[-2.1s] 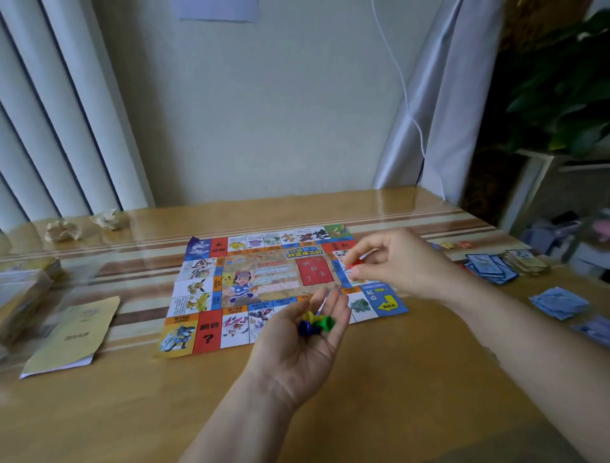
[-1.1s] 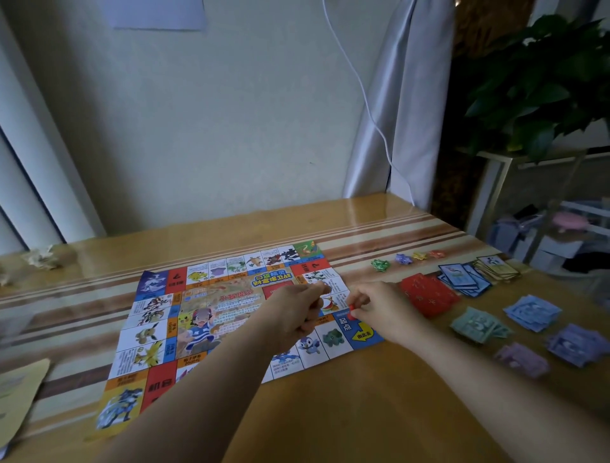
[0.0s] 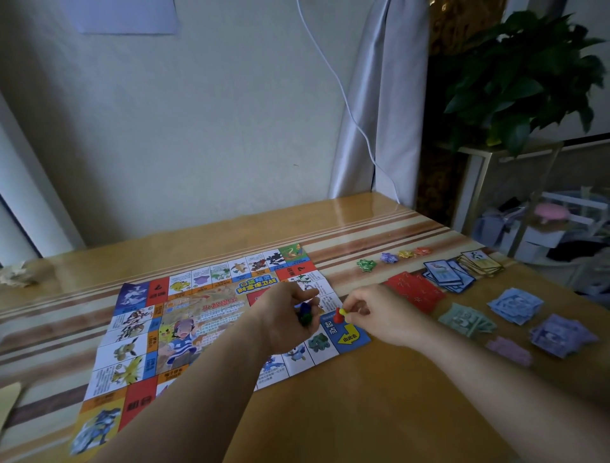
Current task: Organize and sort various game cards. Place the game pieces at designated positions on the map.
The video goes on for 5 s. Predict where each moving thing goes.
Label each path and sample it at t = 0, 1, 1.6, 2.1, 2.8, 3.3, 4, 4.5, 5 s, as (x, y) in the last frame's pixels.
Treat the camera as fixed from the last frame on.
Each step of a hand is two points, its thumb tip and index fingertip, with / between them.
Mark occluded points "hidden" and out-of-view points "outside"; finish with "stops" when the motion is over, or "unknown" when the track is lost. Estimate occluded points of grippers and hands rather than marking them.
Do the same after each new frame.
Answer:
blue pawn: (303, 309) (333, 294) (335, 323) stops
green pawn: (306, 319) (326, 309) (326, 315) stops
small white die: hidden hidden hidden hidden hidden outside (297, 392) (343, 327) (348, 337)
left hand: (311, 301)/(325, 294) (329, 301)/(341, 289) (331, 304)/(332, 299) (322, 321)/(326, 288) (334, 328)/(330, 289) (250, 428)/(263, 406) (197, 459)/(215, 436) (267, 389)/(272, 353) (300, 350)/(309, 326)
right hand: (343, 310)/(337, 306) (328, 294)/(314, 288) (327, 327)/(332, 321) (344, 334)/(334, 295) (344, 322)/(330, 292) (279, 440)/(264, 424) outside (349, 330)/(340, 321) (392, 284)/(391, 285)

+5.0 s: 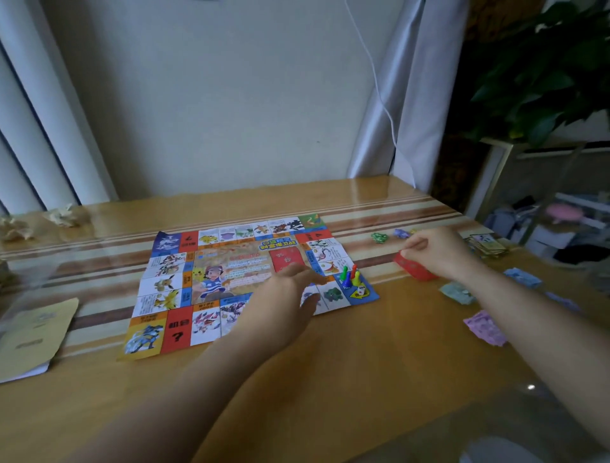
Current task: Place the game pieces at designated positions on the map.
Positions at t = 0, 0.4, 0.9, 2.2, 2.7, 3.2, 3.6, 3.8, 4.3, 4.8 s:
deck of red cards: (414, 266) (414, 266) (420, 264) (376, 262) (301, 355) (302, 354) (303, 345) (293, 316) (268, 257) (259, 240)
left hand: (321, 291)/(329, 274) (404, 280)/(406, 267) (404, 275)/(415, 264) (369, 254)/(355, 214) (287, 382)/(268, 312) (292, 372)/(261, 305) (292, 362)/(280, 310) (278, 314)/(309, 308) (253, 258)/(291, 245) (256, 238)/(280, 226)
right hand: (404, 250)/(403, 251) (438, 237)/(434, 242) (430, 238)/(430, 239) (365, 269)/(363, 243) (299, 372)/(297, 324) (304, 362)/(299, 300) (304, 350)/(283, 309) (293, 330)/(272, 280) (267, 267)/(240, 231) (246, 277)/(225, 198)

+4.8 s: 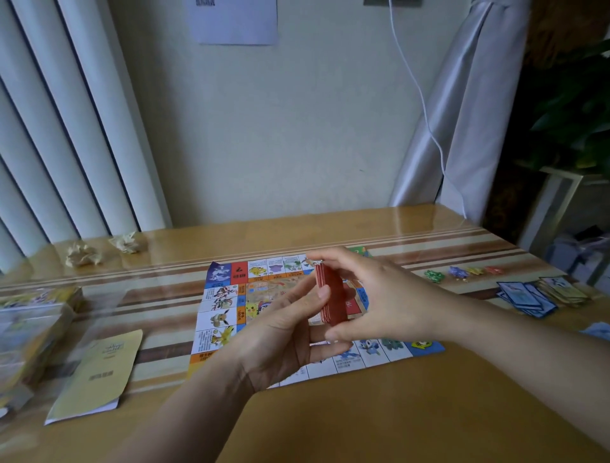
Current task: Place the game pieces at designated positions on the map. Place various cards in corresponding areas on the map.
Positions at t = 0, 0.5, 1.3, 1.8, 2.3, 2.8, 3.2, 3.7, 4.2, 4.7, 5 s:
deck of red cards: (331, 294) (337, 299) (326, 230) (336, 293) (339, 300) stops
deck of blue picture cards: (526, 299) (526, 299) (526, 299) (526, 299) (526, 299) (526, 299) (526, 299) (527, 299) (525, 299) (514, 294) (494, 264)
left hand: (337, 300)/(351, 278) (336, 281)/(335, 265) (324, 209)/(346, 219) (319, 315)/(320, 295) (319, 310)/(322, 292) (476, 313)/(488, 301) (482, 322)/(487, 314) (479, 324)/(488, 312) (483, 326)/(492, 312) (487, 324)/(494, 311) (473, 256)/(492, 262)
right hand: (319, 334)/(298, 250) (321, 325)/(312, 273) (319, 251)/(317, 219) (341, 310)/(327, 288) (340, 291)/(329, 270) (534, 275)/(535, 280) (512, 291)/(533, 291) (505, 294)/(525, 287) (506, 295)/(524, 289) (513, 288)/(513, 278) (489, 259)/(482, 242)

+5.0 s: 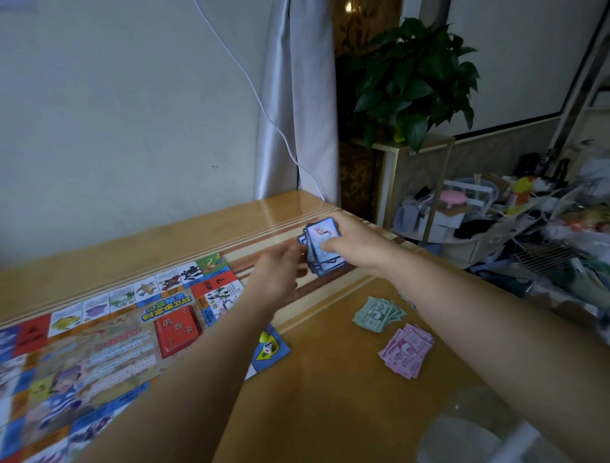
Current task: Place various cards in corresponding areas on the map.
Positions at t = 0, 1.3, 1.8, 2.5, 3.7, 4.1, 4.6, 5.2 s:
deck of blue picture cards: (322, 248) outside outside outside outside outside (137, 295) (126, 305)
blue card with serpent creature: hidden hidden hidden hidden outside outside (166, 238) (260, 285)
blue card with orange creature: hidden hidden hidden hidden hidden hidden (139, 290) (128, 302)
left hand: (299, 247)/(316, 249) outside outside outside outside outside/(106, 437) (165, 281)/(172, 276) (152, 288)/(160, 283)
right hand: (319, 244)/(314, 227) outside outside outside outside outside/(106, 448) (212, 241)/(213, 240) (266, 274)/(267, 266)

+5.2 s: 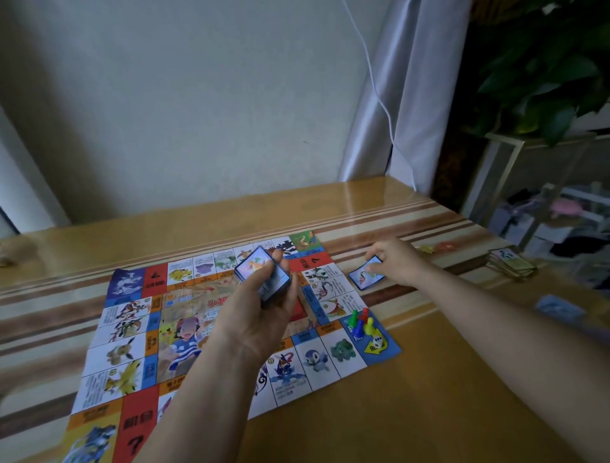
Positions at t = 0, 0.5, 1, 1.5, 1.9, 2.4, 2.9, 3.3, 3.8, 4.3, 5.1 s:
deck of blue picture cards: (262, 274) (265, 279) (305, 278) (267, 262) (167, 260) (115, 264) (116, 271) (119, 272) (129, 270) (145, 263) (137, 253)
blue card with orange creature: (260, 271) (263, 276) (305, 276) (281, 258) (241, 214) (230, 216) (239, 230) (238, 235) stops
blue card with black creature: hidden hidden hidden hidden (164, 255) (111, 262) (112, 268) (115, 269) (125, 267) (148, 258) (170, 248)
left hand: (278, 260)/(285, 256) (280, 265)/(287, 258) (313, 287)/(323, 268) (288, 266)/(290, 248) (189, 252)/(192, 242) (125, 255)/(136, 244) (123, 260)/(137, 252) (126, 259)/(137, 253) (132, 265)/(143, 252) (160, 264)/(169, 251) (156, 251)/(153, 246)
right hand: (365, 262)/(365, 254) (364, 264)/(370, 250) (325, 241)/(321, 242) (276, 250)/(293, 251) (248, 212)/(249, 209) (240, 209)/(236, 203) (240, 227)/(244, 222) (242, 232)/(244, 229) (233, 219)/(235, 219) (140, 247)/(154, 240) (182, 236)/(161, 222)

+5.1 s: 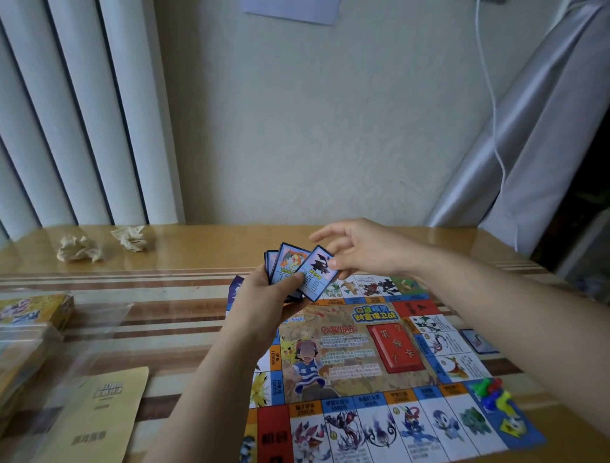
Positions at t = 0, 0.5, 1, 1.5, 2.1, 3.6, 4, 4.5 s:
deck of blue picture cards: (287, 270) (305, 256) (299, 256) (302, 256) (343, 266) (485, 330) (462, 295) (473, 299)
blue card with black creature: (317, 272) (377, 242) (374, 261) (376, 263) stops
pink play banknotes: hidden hidden hidden hidden hidden (523, 319) (492, 306) (552, 335)
left hand: (303, 272)/(301, 267) (318, 250)/(322, 246) (309, 251)/(312, 248) (314, 252)/(315, 248) (350, 264)/(356, 259) (489, 328)/(489, 323) (466, 295)/(465, 287) (477, 300)/(477, 292)
right hand: (328, 262)/(308, 245) (385, 244)/(385, 239) (381, 262)/(377, 260) (381, 263)/(379, 261) (392, 252)/(384, 252) (532, 315)/(523, 308) (493, 310)/(492, 304) (547, 333)/(538, 323)

